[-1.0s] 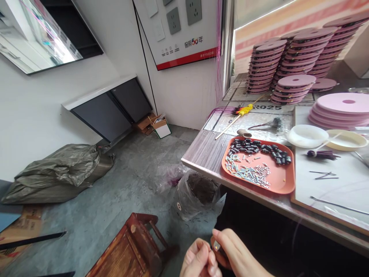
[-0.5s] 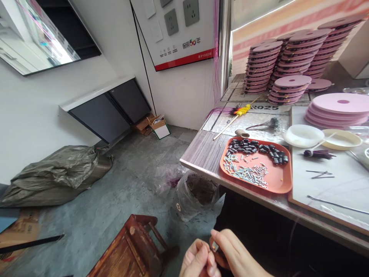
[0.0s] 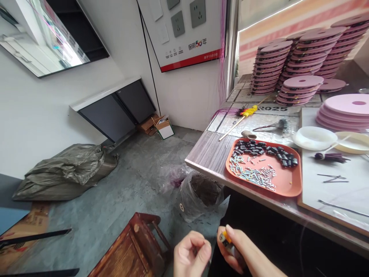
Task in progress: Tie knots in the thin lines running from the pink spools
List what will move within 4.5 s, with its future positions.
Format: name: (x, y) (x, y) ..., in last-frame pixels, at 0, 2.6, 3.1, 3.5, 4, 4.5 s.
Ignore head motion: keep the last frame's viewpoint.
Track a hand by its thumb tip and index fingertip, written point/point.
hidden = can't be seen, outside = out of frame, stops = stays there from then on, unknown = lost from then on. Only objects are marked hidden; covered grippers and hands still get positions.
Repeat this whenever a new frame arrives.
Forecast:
yellow lighter: (226, 239) (273, 156) stops
green-handled needle tool: hidden outside (357, 174) stops
thin fishing line: (206, 242) hidden hidden hidden (283, 259) (295, 266)
right hand: (223, 224)/(226, 257) outside outside outside (297, 269)/outside (298, 266)/(287, 275)

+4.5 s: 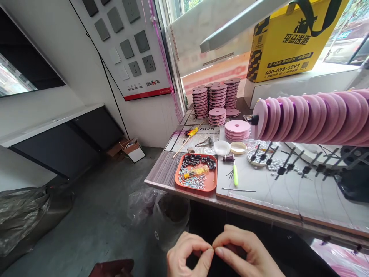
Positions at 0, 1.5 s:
right hand: (212, 247)/(213, 259) (220, 244)/(217, 256)

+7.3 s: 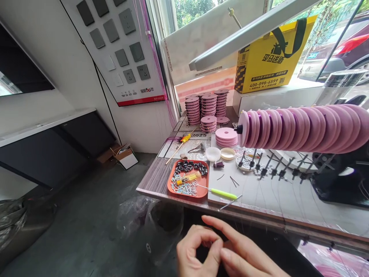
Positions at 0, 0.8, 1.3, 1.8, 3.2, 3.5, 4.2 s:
left hand: (219, 238)/(220, 247) (215, 243)/(217, 249) (211, 242)/(216, 251) (214, 243)/(217, 255) (218, 251)/(211, 244) (212, 242)/(211, 254) (211, 243)/(212, 252)
right hand: (220, 249)/(204, 220) (227, 241)/(226, 252) (224, 239)/(224, 254) (222, 237)/(226, 255) (227, 236)/(229, 249) (224, 241)/(220, 244) (223, 243)/(224, 255)

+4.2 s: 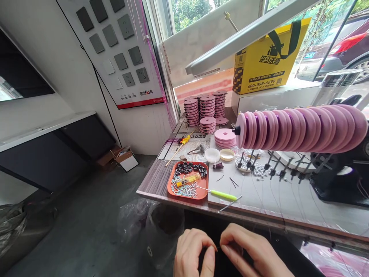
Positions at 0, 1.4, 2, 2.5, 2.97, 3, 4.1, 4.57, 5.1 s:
thin fishing line: (219, 249) (217, 216) (217, 188) (224, 197) (222, 229) (222, 231) (230, 231) (229, 233) (228, 239)
small metal swivel: hidden hidden hidden (206, 192) (221, 227) (221, 228) (220, 232) (220, 234) hidden
left hand: (211, 245)/(213, 255) (203, 218)/(206, 222) (194, 184)/(197, 186) (206, 186)/(204, 191) (227, 225)/(215, 212) (227, 227)/(215, 212) (229, 234)/(216, 224) (228, 235)/(205, 221) (224, 239)/(219, 221)
right hand: (223, 246)/(225, 257) (223, 217)/(224, 228) (222, 190)/(222, 200) (229, 197)/(229, 206) (225, 232)/(227, 246) (224, 234)/(227, 248) (235, 230)/(235, 239) (235, 232)/(233, 239) (230, 234)/(232, 246)

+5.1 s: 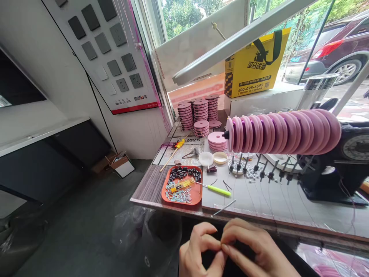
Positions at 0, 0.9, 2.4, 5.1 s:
thin fishing line: (221, 247) (236, 211) (251, 211) (242, 216)
left hand: (219, 247)/(213, 228) (213, 229)/(225, 206) (211, 231)/(221, 234) (242, 216)/(238, 220)
right hand: (223, 241)/(225, 254) (242, 210)/(240, 213) (250, 205)/(254, 217) (247, 214)/(251, 229)

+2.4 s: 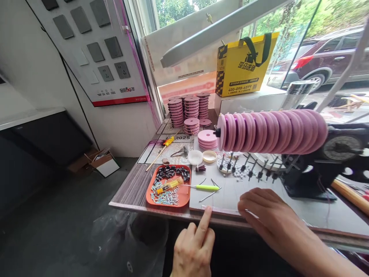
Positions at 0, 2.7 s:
thin fishing line: (239, 213) (232, 222)
left hand: (198, 236)/(208, 238) (233, 223)/(228, 226)
right hand: (239, 207)/(242, 219) (237, 220)/(241, 235)

